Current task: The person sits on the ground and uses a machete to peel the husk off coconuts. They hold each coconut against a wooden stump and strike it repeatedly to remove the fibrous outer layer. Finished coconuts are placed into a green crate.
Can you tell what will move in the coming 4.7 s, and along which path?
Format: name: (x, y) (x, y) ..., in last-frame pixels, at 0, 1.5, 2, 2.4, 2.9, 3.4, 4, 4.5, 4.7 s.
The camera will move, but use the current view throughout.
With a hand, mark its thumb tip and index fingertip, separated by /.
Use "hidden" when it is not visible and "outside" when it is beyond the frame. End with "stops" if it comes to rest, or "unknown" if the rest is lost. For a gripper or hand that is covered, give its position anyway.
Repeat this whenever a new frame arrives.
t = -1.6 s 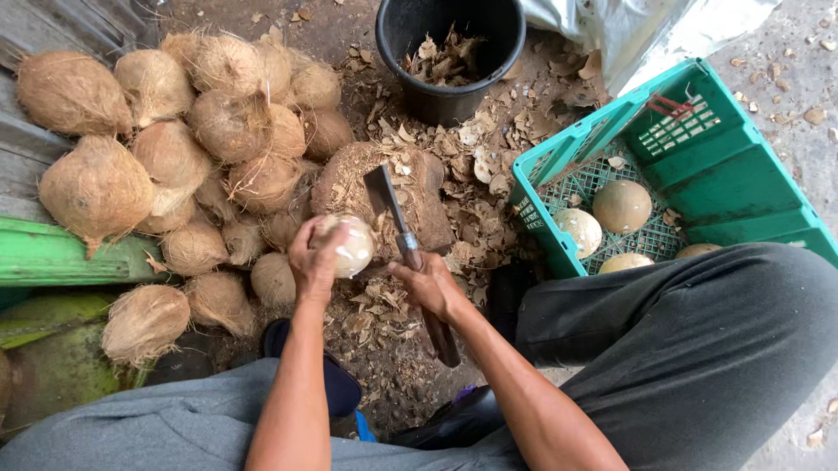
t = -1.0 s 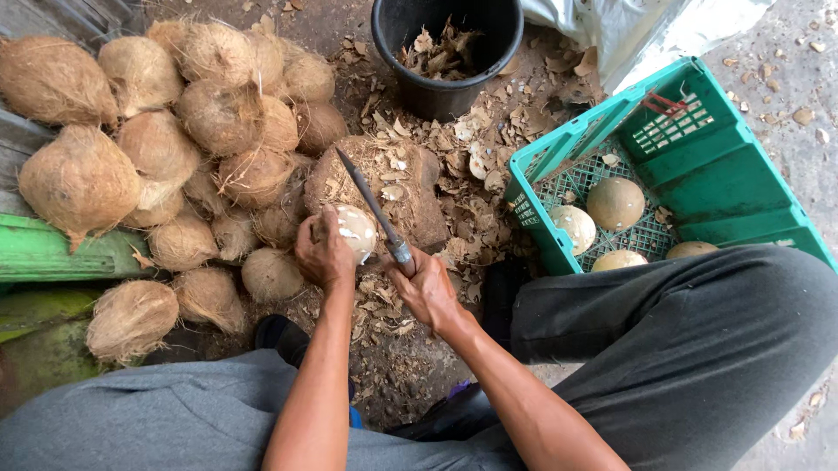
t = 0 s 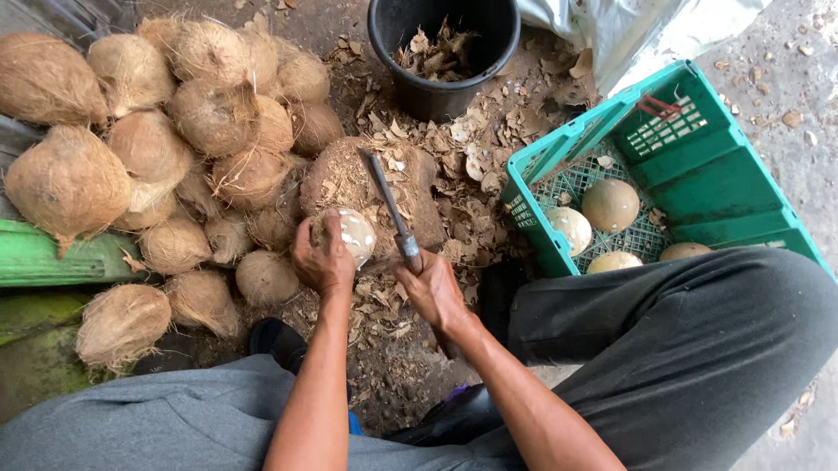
pale peeled coconut: (343, 238) (325, 242) (326, 253) (324, 251) (313, 251) (317, 247) (319, 246) stops
machete with wooden handle: (410, 249) (389, 270) (389, 279) (392, 282) (407, 252) (381, 271) (380, 265) (390, 273) (388, 265)
left hand: (329, 218)/(317, 221) (305, 216)/(305, 230) (307, 214)/(302, 228) (306, 216)/(298, 231) (315, 228)/(295, 221) (289, 213)/(294, 228) (300, 228)/(300, 236) (318, 227)/(292, 231) (319, 227)/(297, 227)
right hand: (397, 268)/(403, 282) (378, 283)/(376, 295) (366, 285)/(382, 300) (380, 298)/(382, 303) (381, 262)/(391, 278) (370, 286)/(383, 298) (371, 280)/(387, 296) (373, 290)/(387, 305) (377, 289)/(384, 299)

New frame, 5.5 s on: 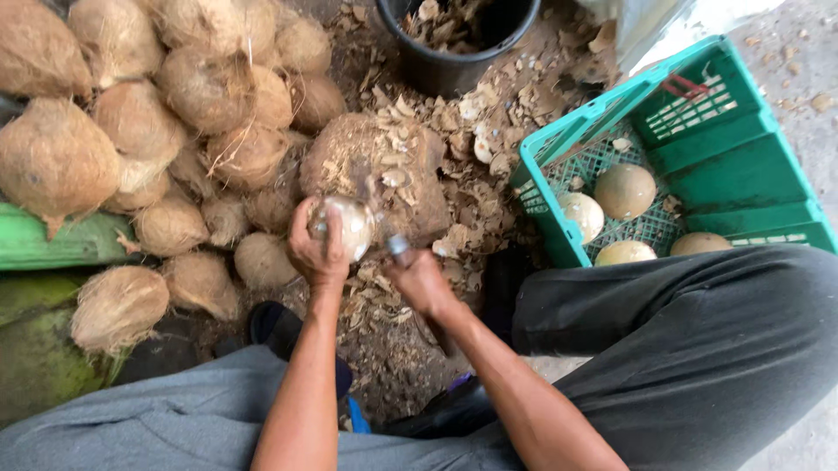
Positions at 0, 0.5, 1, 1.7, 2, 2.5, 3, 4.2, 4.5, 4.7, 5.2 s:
pale peeled coconut: (340, 228) (340, 226) (338, 220) (336, 221) (337, 226) (331, 225) (319, 232) (331, 219) (334, 222) (334, 222) (341, 221)
machete with wooden handle: (399, 251) (402, 258) (401, 247) (393, 250) (407, 240) (410, 240) (404, 245) (397, 234) (402, 245) (399, 238) (405, 249)
left hand: (334, 213)/(316, 201) (327, 206)/(315, 197) (316, 195)/(307, 203) (313, 195)/(304, 205) (322, 210)/(304, 209) (351, 223)/(311, 199) (343, 260)/(304, 189) (298, 182)/(316, 203) (302, 179)/(316, 198) (301, 186)/(318, 199) (325, 185)/(323, 192)
right hand: (388, 268)/(393, 274) (387, 269)/(403, 286) (393, 263)/(400, 277) (386, 256)/(393, 260) (393, 252)/(403, 267) (393, 251)/(411, 259) (384, 252)/(401, 261) (389, 254)/(395, 263) (388, 253)/(393, 258) (390, 260)/(394, 264) (387, 260)/(396, 273)

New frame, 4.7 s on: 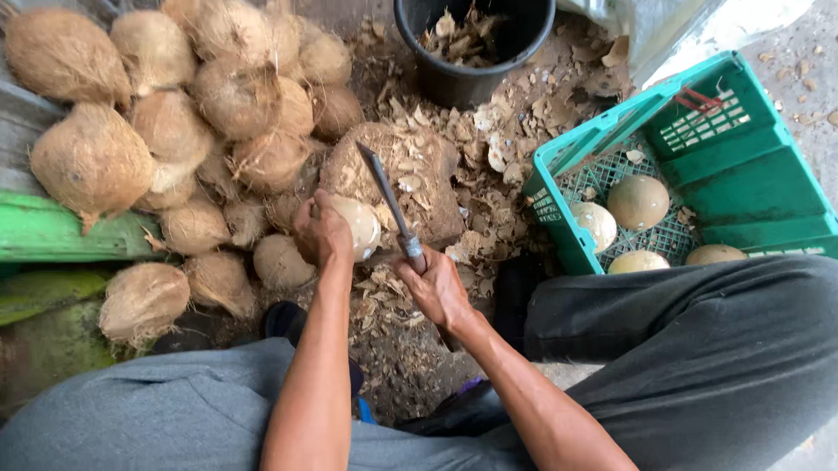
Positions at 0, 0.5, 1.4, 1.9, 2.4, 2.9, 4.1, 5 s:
machete with wooden handle: (411, 246) (417, 256) (413, 265) (428, 234) (413, 260) (409, 263) (417, 241) (418, 245)
left hand: (318, 194)/(333, 206) (341, 193)/(339, 200) (342, 210)/(343, 204) (341, 210)/(340, 201) (346, 205)/(324, 209) (330, 201)/(337, 213) (337, 195)/(335, 200) (342, 201)/(341, 199)
right hand: (402, 267)/(406, 271) (400, 267)/(407, 280) (398, 280)/(414, 291) (408, 256)/(415, 272) (400, 276)/(420, 288) (391, 277)/(411, 290) (400, 252)/(406, 261) (402, 262)/(415, 279)

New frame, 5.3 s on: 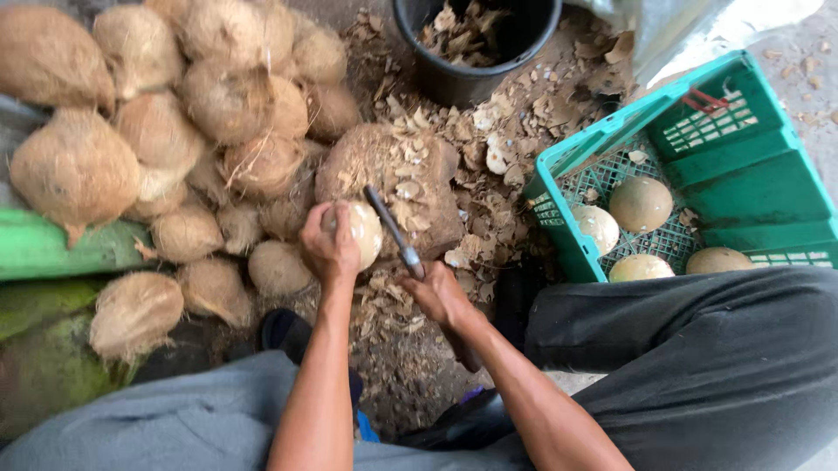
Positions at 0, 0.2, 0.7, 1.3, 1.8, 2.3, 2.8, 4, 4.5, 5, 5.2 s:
machete with wooden handle: (415, 266) (420, 239) (417, 257) (407, 261) (422, 246) (423, 256) (423, 255) (434, 237) (418, 248) (436, 228) (424, 251)
left hand: (341, 202)/(339, 205) (338, 203)/(340, 207) (353, 204)/(308, 197) (334, 192)/(342, 215) (337, 197)/(337, 213) (348, 203)/(339, 206) (338, 196)/(332, 202) (338, 201)/(334, 213) (345, 197)/(335, 222) (343, 196)/(340, 216) (348, 195)/(345, 215)
right hand: (397, 280)/(405, 292) (403, 258)/(416, 274) (397, 272)/(408, 281) (397, 275)/(397, 280) (413, 267)/(406, 271) (413, 275)/(414, 276) (405, 273)/(425, 282) (417, 253)/(412, 261) (404, 261)/(411, 273) (422, 250)/(421, 261) (406, 268)/(423, 280)

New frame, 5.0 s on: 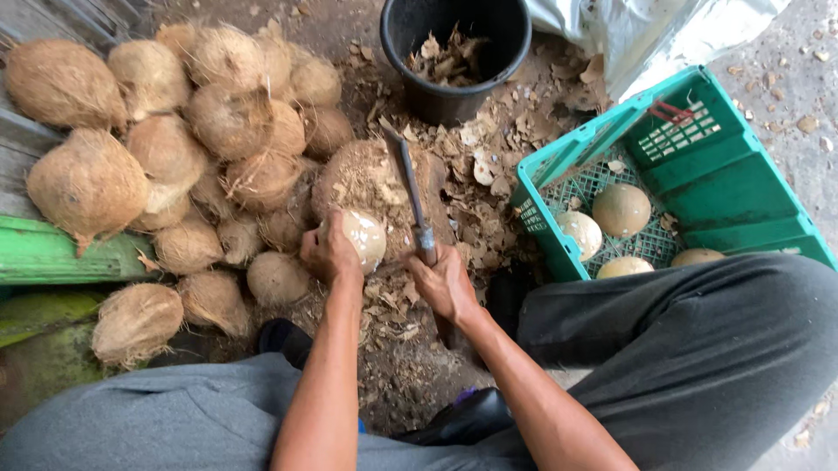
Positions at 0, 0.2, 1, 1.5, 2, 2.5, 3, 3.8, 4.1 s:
machete with wooden handle: (424, 239) (414, 263) (423, 241) (404, 270) (411, 255) (411, 265) (418, 270) (409, 260) (403, 262)
left hand: (335, 212)/(333, 231) (340, 211)/(337, 231) (329, 214)/(327, 243) (353, 223)/(319, 219) (327, 214)/(331, 230) (329, 215)/(332, 227) (338, 207)/(337, 219) (338, 203)/(346, 215) (341, 203)/(345, 209)
right hand: (412, 261)/(411, 271) (397, 280)/(414, 292) (404, 262)/(410, 282) (389, 280)/(400, 285) (397, 271)/(409, 278) (396, 282)/(412, 296) (403, 280)/(415, 293) (393, 274)/(404, 286) (399, 270)/(400, 282)

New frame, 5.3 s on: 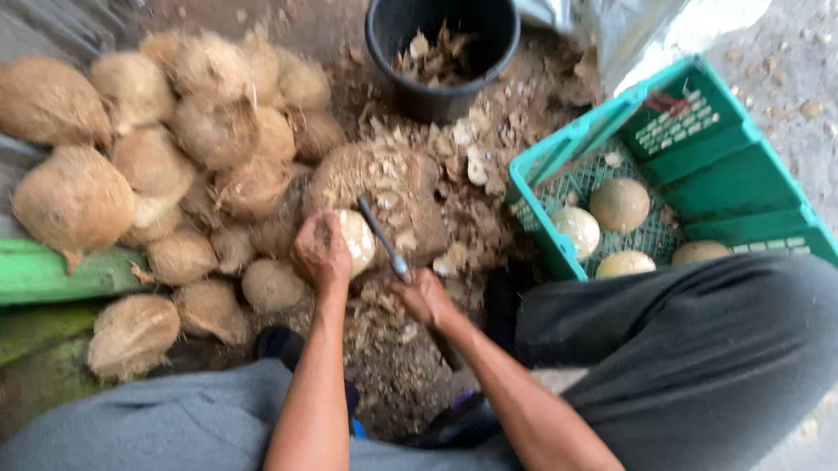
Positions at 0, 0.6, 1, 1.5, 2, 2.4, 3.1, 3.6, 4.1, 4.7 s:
machete with wooden handle: (403, 272) (392, 266) (405, 261) (395, 262) (400, 263) (413, 261) (407, 252) (403, 267) (410, 249) (410, 256)
left hand: (329, 214)/(329, 216) (316, 215)/(325, 230) (319, 214)/(323, 218) (334, 217)/(335, 229) (337, 217)/(332, 223) (347, 216)/(333, 214) (307, 213)/(324, 233) (310, 209)/(327, 230) (331, 209)/(335, 227) (331, 207)/(338, 229)
right hand: (389, 279)/(394, 289) (382, 278)/(379, 284) (387, 270)/(376, 274) (383, 272)/(384, 283) (387, 281)/(383, 286) (392, 279)/(410, 289) (390, 272)/(399, 281) (394, 282)/(399, 291) (391, 268)/(409, 284) (394, 262)/(393, 272)

